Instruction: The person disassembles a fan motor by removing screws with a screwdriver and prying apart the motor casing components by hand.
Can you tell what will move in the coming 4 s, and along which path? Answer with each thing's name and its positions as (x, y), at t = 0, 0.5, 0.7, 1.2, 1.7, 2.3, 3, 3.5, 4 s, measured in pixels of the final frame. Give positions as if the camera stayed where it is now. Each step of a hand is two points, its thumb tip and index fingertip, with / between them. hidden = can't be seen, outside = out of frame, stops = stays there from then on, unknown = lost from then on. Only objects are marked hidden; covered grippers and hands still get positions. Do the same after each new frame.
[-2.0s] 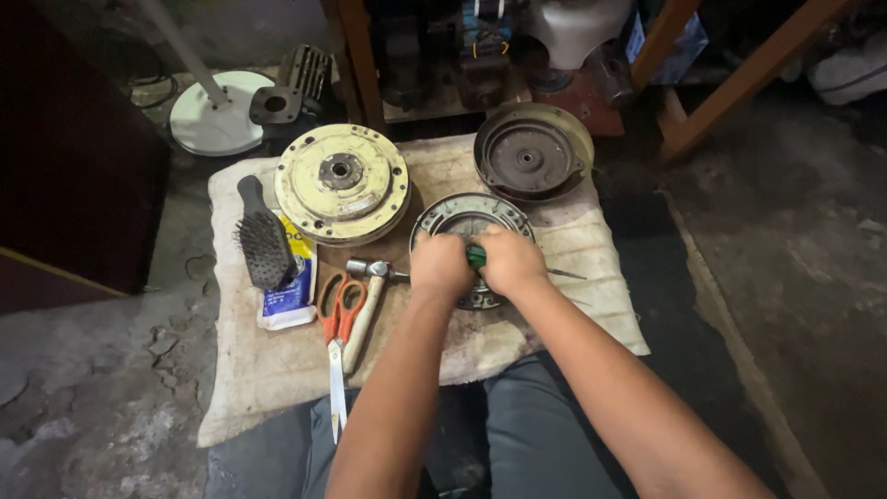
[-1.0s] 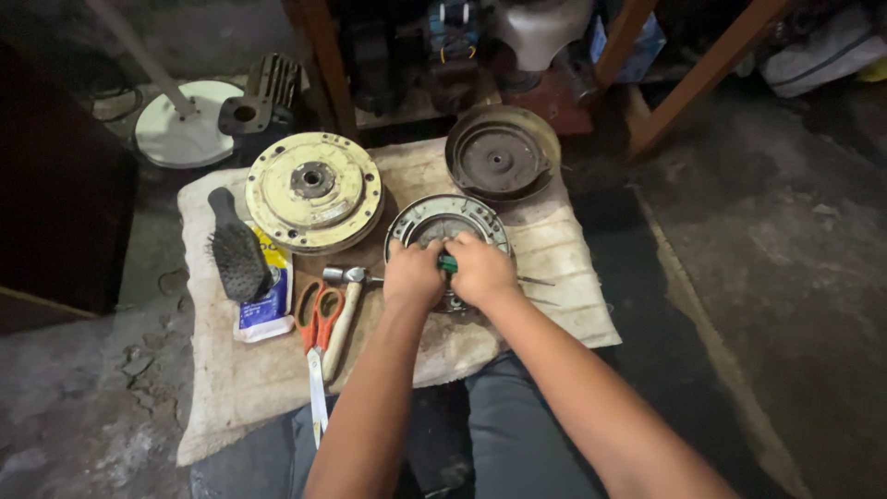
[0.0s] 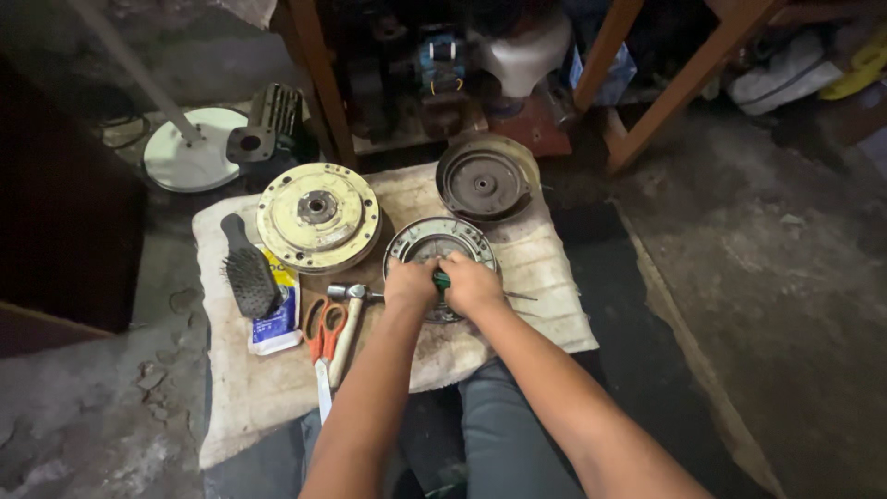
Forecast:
green-handled screwdriver: (471, 286) (466, 288) (465, 287) (466, 287) (466, 287) (465, 286) (465, 287) (472, 284) (502, 246)
left hand: (429, 274)/(436, 265) (424, 279)/(427, 271) (425, 286)/(425, 273) (423, 280)/(426, 268) (425, 282)/(423, 270) (426, 283)/(419, 272) (424, 282)/(423, 272) (423, 279)/(415, 274) (439, 299)/(431, 274)
right hand: (450, 285)/(440, 264) (443, 286)/(432, 262) (444, 286)/(431, 261) (444, 287)/(433, 265) (444, 287)/(432, 263) (443, 289)/(433, 266) (443, 286)/(431, 263) (440, 284)/(435, 260) (462, 231)/(472, 227)

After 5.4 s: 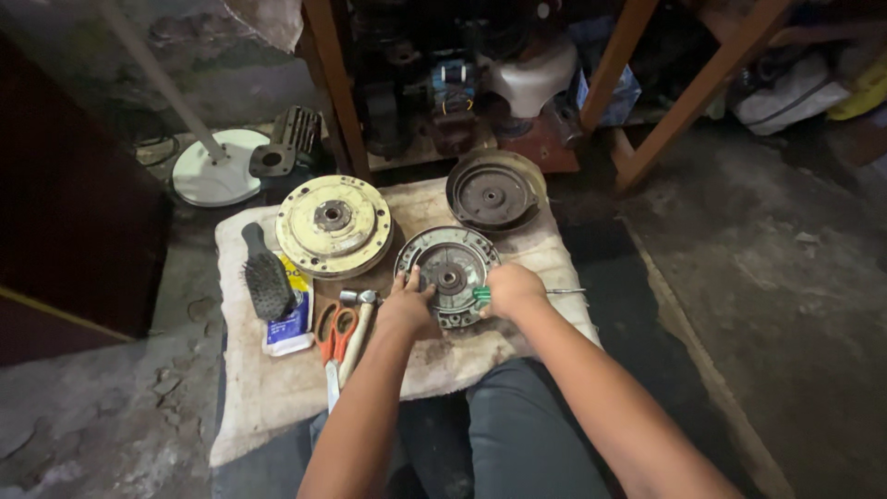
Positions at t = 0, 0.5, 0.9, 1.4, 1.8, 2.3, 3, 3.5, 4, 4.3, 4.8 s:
green-handled screwdriver: (518, 292) (513, 291) (513, 283) (497, 276) (501, 278) (501, 281) (494, 282) (488, 280) (489, 278) (501, 275) (515, 244)
small brown metal disc: (449, 277) (449, 277) (449, 277) (449, 277) (449, 277) (449, 277) (442, 266) (439, 266) (451, 276) (467, 252) (494, 212)
left hand: (440, 338)/(435, 286) (441, 339)/(436, 289) (439, 331)/(435, 284) (433, 330)/(436, 282) (429, 329)/(434, 286) (429, 325)/(433, 277) (423, 316)/(438, 285) (423, 316)/(436, 291) (421, 318)/(433, 296) (419, 317)/(427, 294) (429, 325)/(422, 283)
right hand: (485, 319)/(496, 294) (486, 319)/(495, 296) (480, 313)/(482, 264) (483, 317)/(467, 286) (481, 322)/(484, 290) (479, 322)/(468, 287) (477, 323)/(461, 286) (476, 322)/(441, 270) (477, 317)/(456, 286) (461, 297)/(462, 262) (477, 257)/(487, 215)

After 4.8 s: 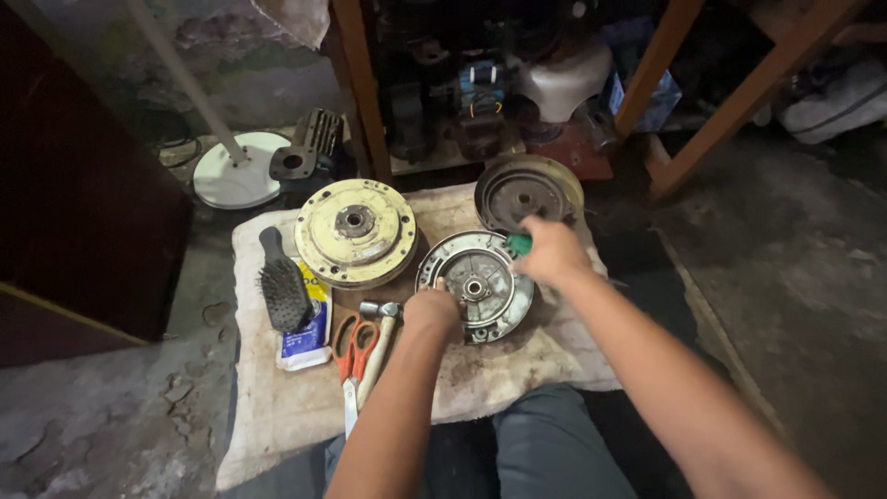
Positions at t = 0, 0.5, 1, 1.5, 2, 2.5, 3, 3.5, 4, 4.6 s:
green-handled screwdriver: (552, 256) (536, 301) (526, 304) (530, 301) (532, 304) (530, 301) (533, 304) (537, 298) (609, 291) (610, 292)
small brown metal disc: (528, 222) (526, 195) stops
left hand: (455, 339)/(448, 294) (455, 338)/(454, 295) (455, 331)/(466, 301) (463, 336)/(472, 304) (459, 338)/(455, 283) (456, 340)/(458, 295) (457, 337)/(447, 281) (464, 324)/(469, 289) (269, 313)/(244, 339) (248, 326)/(252, 365)
right hand: (510, 269)/(522, 225) (514, 324)/(499, 297) (489, 322)/(506, 296) (486, 326)/(512, 296) (487, 324)/(510, 293) (485, 326)/(511, 301) (487, 324)/(508, 299) (493, 314)/(505, 289) (568, 280)/(589, 280) (571, 285)/(602, 293)

